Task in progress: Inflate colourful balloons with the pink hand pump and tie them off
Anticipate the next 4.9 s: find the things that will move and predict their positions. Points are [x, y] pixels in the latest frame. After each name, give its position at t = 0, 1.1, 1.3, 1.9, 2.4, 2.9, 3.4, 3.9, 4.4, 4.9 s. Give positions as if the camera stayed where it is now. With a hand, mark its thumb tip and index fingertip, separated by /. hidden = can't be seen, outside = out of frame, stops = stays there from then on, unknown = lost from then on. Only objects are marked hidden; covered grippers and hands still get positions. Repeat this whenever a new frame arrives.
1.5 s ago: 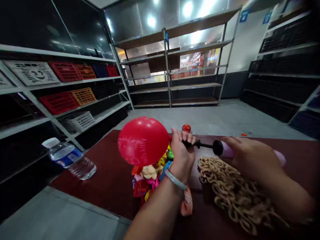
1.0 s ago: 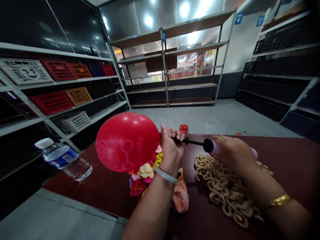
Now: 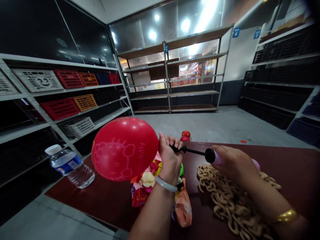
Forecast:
red Hello Kitty balloon: [125, 149] [127, 146] [130, 150] [140, 146] [131, 148] [146, 152] [126, 154] [142, 152] [120, 148] [144, 148]
pink hand pump: [220, 158] [222, 157] [226, 156] [220, 160] [228, 157] [216, 164] [222, 157] [215, 163] [223, 158] [217, 164]
left hand: [161, 132]/[169, 144] [159, 132]/[166, 144] [159, 132]/[166, 144] [172, 134]/[180, 148] [161, 133]/[168, 145] [177, 138]/[187, 150] [158, 132]/[166, 144] [179, 138]/[189, 150] [154, 131]/[161, 144] [180, 138]/[190, 151]
right hand: [214, 160]/[212, 149] [220, 158]/[216, 147] [222, 157]/[221, 146] [211, 162]/[209, 150] [221, 159]/[219, 146] [208, 164]/[207, 151] [220, 159]/[219, 147] [208, 164]/[207, 151] [220, 159]/[218, 147] [210, 163]/[209, 151]

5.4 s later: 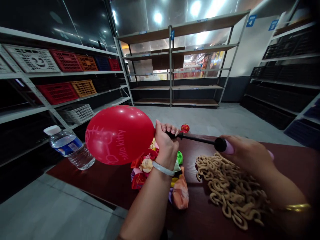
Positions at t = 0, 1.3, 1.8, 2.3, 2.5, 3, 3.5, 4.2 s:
red Hello Kitty balloon: [120, 135] [153, 117] [172, 113] [246, 106] [250, 106] [262, 96] [205, 93] [205, 116]
pink hand pump: [228, 146] hidden [298, 173] stops
left hand: [158, 119]/[164, 131] [180, 122]/[183, 134] [200, 132]/[198, 143] [224, 151]/[220, 159] [226, 146]/[222, 156] [221, 141]/[221, 147] [203, 131]/[204, 137] [201, 128]/[200, 134]

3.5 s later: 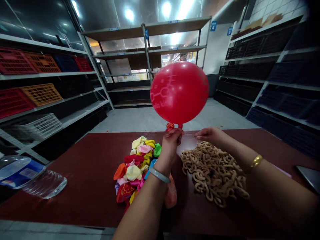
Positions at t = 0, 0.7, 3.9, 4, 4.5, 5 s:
red Hello Kitty balloon: [179, 93] [183, 114] [187, 121] [186, 118] [181, 116] [188, 116]
tan elastic band: hidden [207, 132] [185, 137] [185, 138] [189, 134] [188, 133]
right hand: [194, 138]/[194, 139] [206, 124]/[209, 128] [185, 138]/[187, 136] [186, 138]/[188, 137] [192, 133]/[193, 135] [192, 133]/[192, 132]

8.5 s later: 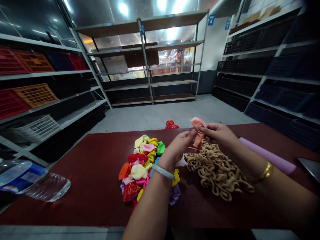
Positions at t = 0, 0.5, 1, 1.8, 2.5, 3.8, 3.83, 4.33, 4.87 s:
pink hand pump: [264, 155] [241, 142] [237, 127] [195, 140] [198, 138] [194, 144] [194, 144] [199, 143] [195, 145]
peach balloon: [198, 129] [205, 135] [165, 125] [153, 129] [164, 127] [156, 135] [154, 135] [127, 131] [140, 128]
left hand: [198, 130]/[203, 138] [202, 132]/[207, 138] [162, 122]/[167, 122] [157, 122]/[160, 124] [169, 122]/[172, 124] [160, 122]/[167, 134] [158, 121]/[166, 134] [140, 122]/[150, 133] [155, 120]/[165, 134]
right hand: [199, 128]/[200, 133] [227, 137]/[225, 134] [226, 132]/[227, 117] [194, 144]/[190, 129] [197, 143]/[193, 128] [191, 149]/[188, 133] [191, 149]/[188, 133] [197, 149]/[192, 135] [192, 150]/[188, 136]

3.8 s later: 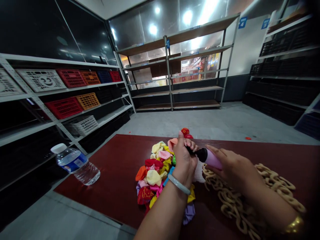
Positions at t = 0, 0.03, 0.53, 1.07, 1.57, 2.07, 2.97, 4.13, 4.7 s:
pink hand pump: [214, 159] [214, 159] [220, 159] [215, 160] [221, 159] [220, 160] [219, 161] [224, 157] [222, 162]
peach balloon: [173, 143] [170, 144] [147, 137] [158, 135] [145, 137] [155, 137] [160, 141] [140, 137] [161, 139]
left hand: [177, 130]/[184, 144] [176, 130]/[183, 144] [158, 129]/[167, 140] [173, 129]/[181, 143] [163, 129]/[170, 141] [173, 130]/[181, 144] [182, 133]/[191, 147] [164, 129]/[171, 141] [184, 134]/[191, 147]
right hand: [210, 164]/[207, 146] [211, 164]/[208, 146] [217, 165]/[212, 148] [212, 165]/[207, 148] [219, 162]/[216, 149] unknown

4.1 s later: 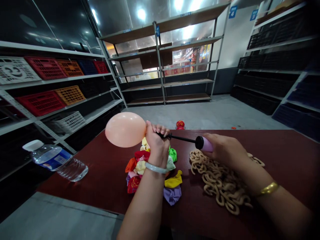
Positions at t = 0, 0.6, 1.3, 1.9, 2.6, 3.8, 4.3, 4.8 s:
peach balloon: [126, 129] [148, 131] [130, 131] [142, 127] [140, 131] [145, 133] [122, 130] [144, 132]
left hand: [151, 121]/[158, 133] [170, 125]/[177, 137] [151, 123]/[158, 133] [163, 123]/[171, 135] [164, 125]/[170, 135] [170, 125]/[177, 138] [146, 122]/[155, 133] [168, 125]/[175, 137]

